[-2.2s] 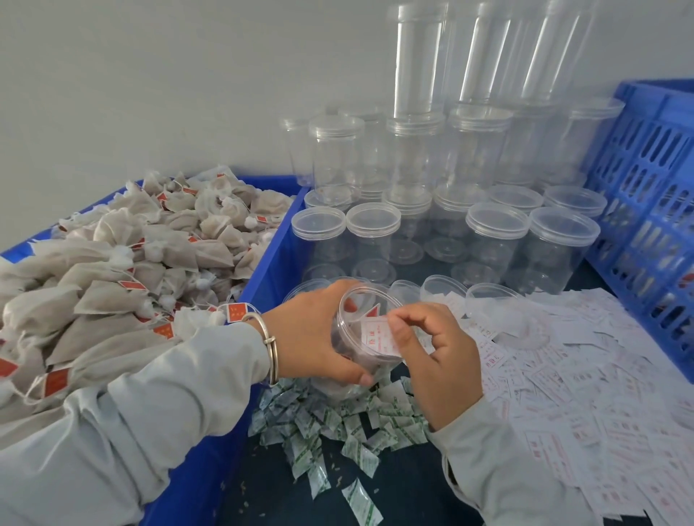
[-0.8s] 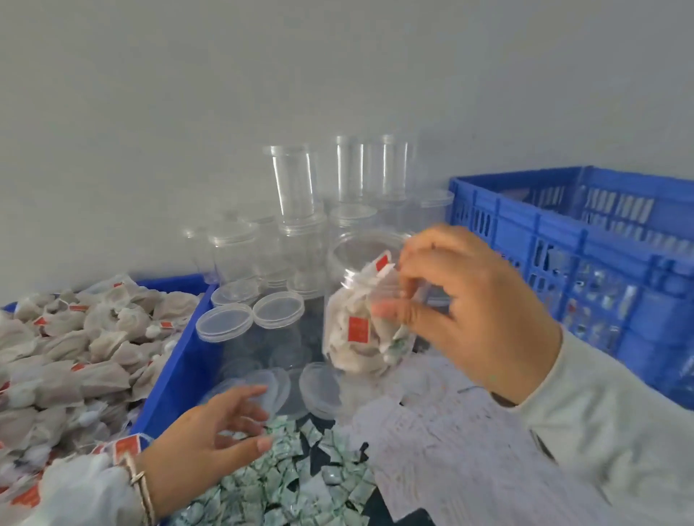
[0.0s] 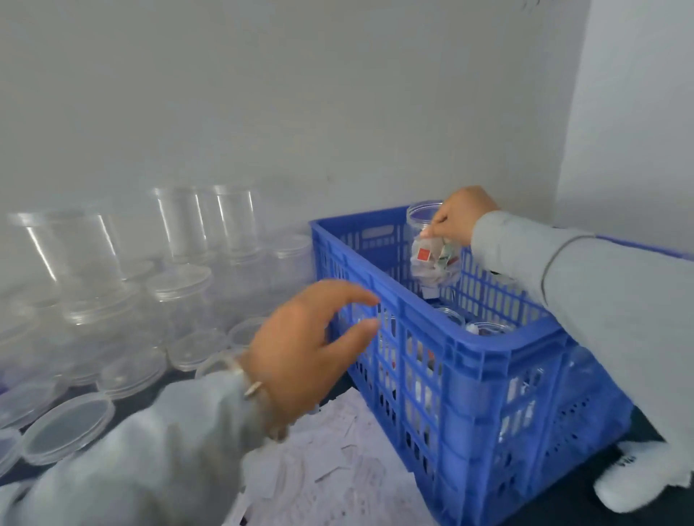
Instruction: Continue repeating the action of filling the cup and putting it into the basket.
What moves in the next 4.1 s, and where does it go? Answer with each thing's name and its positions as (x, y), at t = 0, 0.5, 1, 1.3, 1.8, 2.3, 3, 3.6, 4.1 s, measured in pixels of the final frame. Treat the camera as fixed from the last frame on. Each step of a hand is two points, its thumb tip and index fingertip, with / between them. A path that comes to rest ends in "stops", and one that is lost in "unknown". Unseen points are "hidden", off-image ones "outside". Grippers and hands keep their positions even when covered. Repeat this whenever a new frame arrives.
clear plastic jar with tea bags: (434, 244) (406, 276) hidden hidden hidden hidden hidden hidden hidden
clear plastic jar: (188, 314) (188, 314) (188, 314) (188, 314) (188, 314) (186, 313) outside outside outside
translucent round jar lid: (179, 281) (179, 281) (179, 281) (179, 281) (179, 281) (174, 280) outside outside outside
left hand: (373, 308)/(383, 302) (457, 302)/(450, 346) (452, 300)/(446, 342) (461, 298)/(450, 339) (198, 480)/(226, 432) outside outside outside outside
right hand: (418, 233)/(430, 231) (404, 275)/(414, 273) (407, 290)/(399, 293) (392, 229)/(377, 229) (256, 290)/(246, 298) (147, 332)/(226, 285) outside/(35, 517) outside outside/(115, 501)

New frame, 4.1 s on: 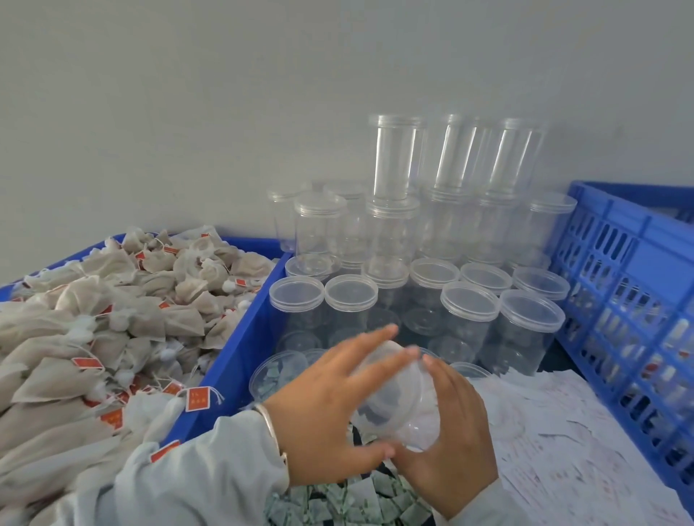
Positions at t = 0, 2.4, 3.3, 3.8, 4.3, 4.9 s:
clear plastic jar: (410, 410) (365, 452) (389, 400) (269, 451) (291, 446) (307, 436)
translucent round jar lid: (385, 390) (379, 351) hidden hidden hidden hidden
left hand: (398, 453)/(421, 349) (351, 355)/(364, 377) (227, 293)/(241, 293) (178, 344)/(177, 306) (187, 309)/(197, 298) (284, 376)/(307, 378)
right hand: (378, 426)/(424, 356) (298, 470)/(325, 371) (348, 460)/(400, 359) (223, 523)/(278, 405) (252, 515)/(306, 403) (266, 497)/(313, 387)

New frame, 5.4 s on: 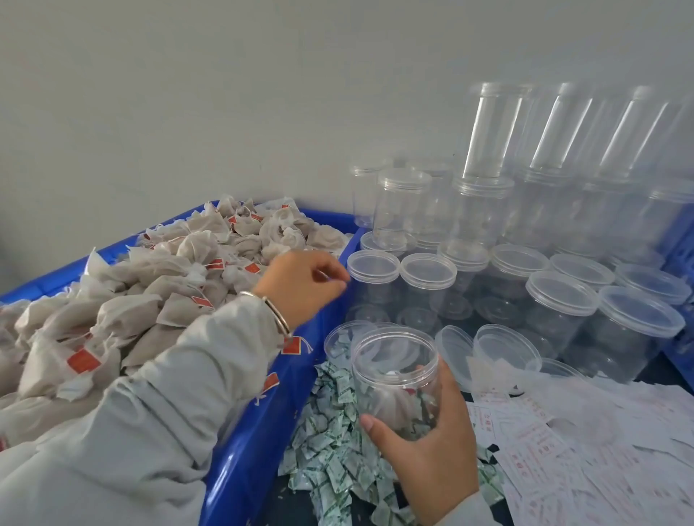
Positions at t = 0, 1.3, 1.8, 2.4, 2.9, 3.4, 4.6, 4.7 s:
beige tea bag with red tag: hidden hidden hidden hidden hidden (339, 282) (406, 409) (406, 409)
left hand: (339, 281)/(350, 282) (379, 338)/(398, 340) (356, 300)/(364, 289) (256, 320)/(259, 303) (250, 288)/(248, 284) (330, 254)/(332, 258) (251, 327)/(247, 296) (249, 329)/(241, 307)
right hand: (353, 435)/(418, 347) (349, 435)/(420, 351) (351, 436)/(406, 351) stops

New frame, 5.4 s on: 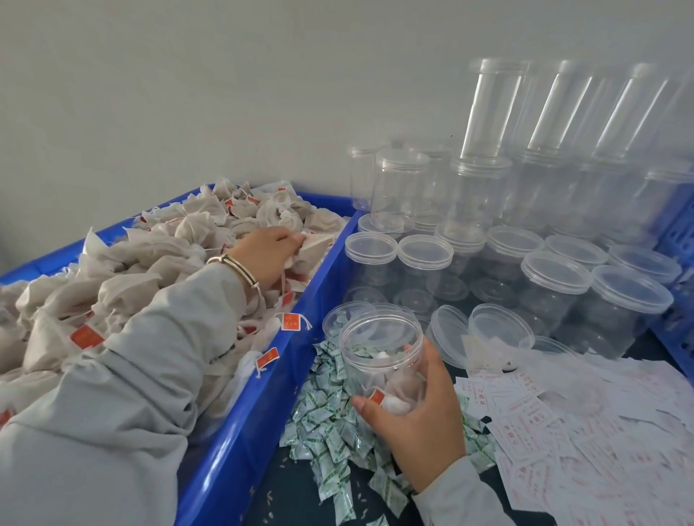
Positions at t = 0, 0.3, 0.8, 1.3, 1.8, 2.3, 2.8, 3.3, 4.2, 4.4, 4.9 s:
clear plastic jar: (384, 367) (383, 364) (382, 364) (380, 366) (383, 365) (391, 362) (422, 344) (413, 341) (412, 364) (412, 366) (408, 360)
beige tea bag with red tag: (310, 252) (367, 272) (360, 344) (365, 380) (370, 379) hidden hidden hidden hidden hidden hidden
white paper label with red print: hidden hidden hidden hidden hidden hidden hidden hidden (544, 369) (491, 333) (420, 351)
left hand: (300, 232)/(306, 251) (362, 257)/(371, 269) (389, 323)/(388, 323) (382, 359)/(361, 349) (363, 329)/(368, 321) (405, 317)/(402, 292) (445, 400)/(437, 294) (445, 366)/(420, 285) (444, 397)/(422, 311) (441, 400)/(425, 313) (434, 392)/(418, 308)
right hand: (345, 411)/(400, 332) (342, 411)/(396, 333) (343, 409)/(395, 333) (340, 406)/(394, 332) (347, 406)/(399, 331) (348, 405)/(405, 328) (377, 380)/(431, 317) (508, 423)/(526, 393) (562, 373)/(561, 357) (510, 331)/(514, 303) (467, 318)/(453, 312)

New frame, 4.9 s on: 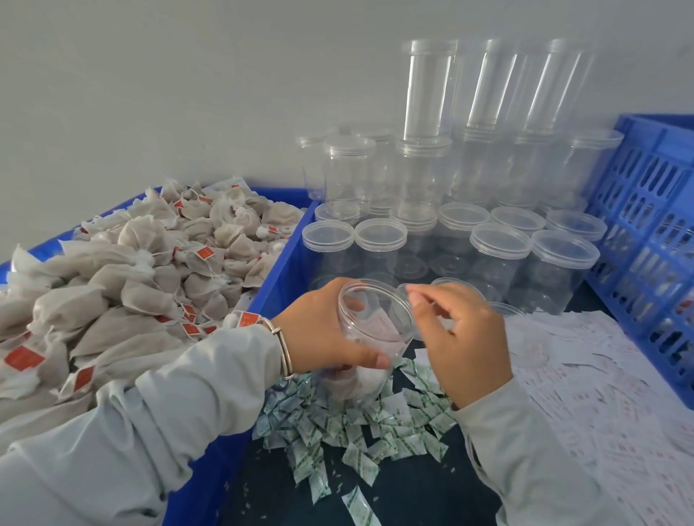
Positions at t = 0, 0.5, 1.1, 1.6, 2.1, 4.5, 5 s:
clear plastic jar: (367, 338) (355, 321) (357, 325) (357, 326) (369, 332) hidden hidden
white paper label with red print: (377, 329) (362, 307) (363, 311) (363, 312) (376, 326) hidden hidden
left hand: (391, 364)/(374, 288) (388, 329)/(355, 265) (386, 335)/(358, 270) (386, 338)/(359, 270) (394, 363)/(374, 284) unknown
right hand: (415, 291)/(403, 287) (375, 414)/(378, 385) (395, 380)/(398, 393) (376, 407)/(386, 396) (448, 294)/(446, 291) unknown

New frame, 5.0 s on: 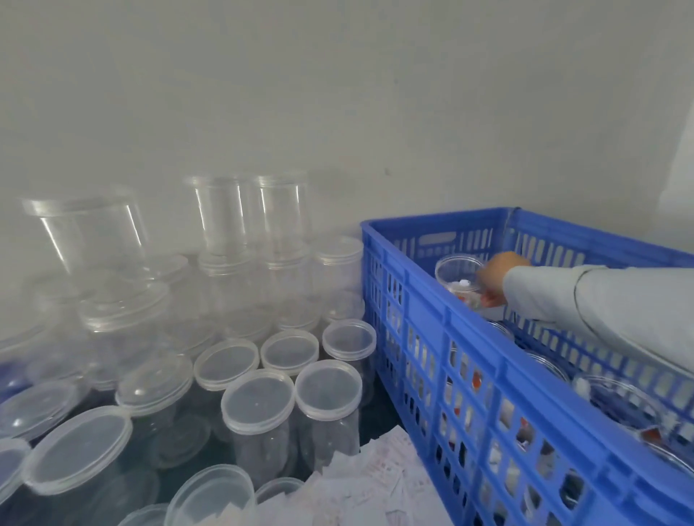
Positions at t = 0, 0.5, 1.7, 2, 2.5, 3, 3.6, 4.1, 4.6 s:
clear plastic jar: (284, 215) (284, 215) outside outside outside outside outside outside outside
translucent round jar lid: (282, 179) (282, 179) outside outside outside outside outside outside outside

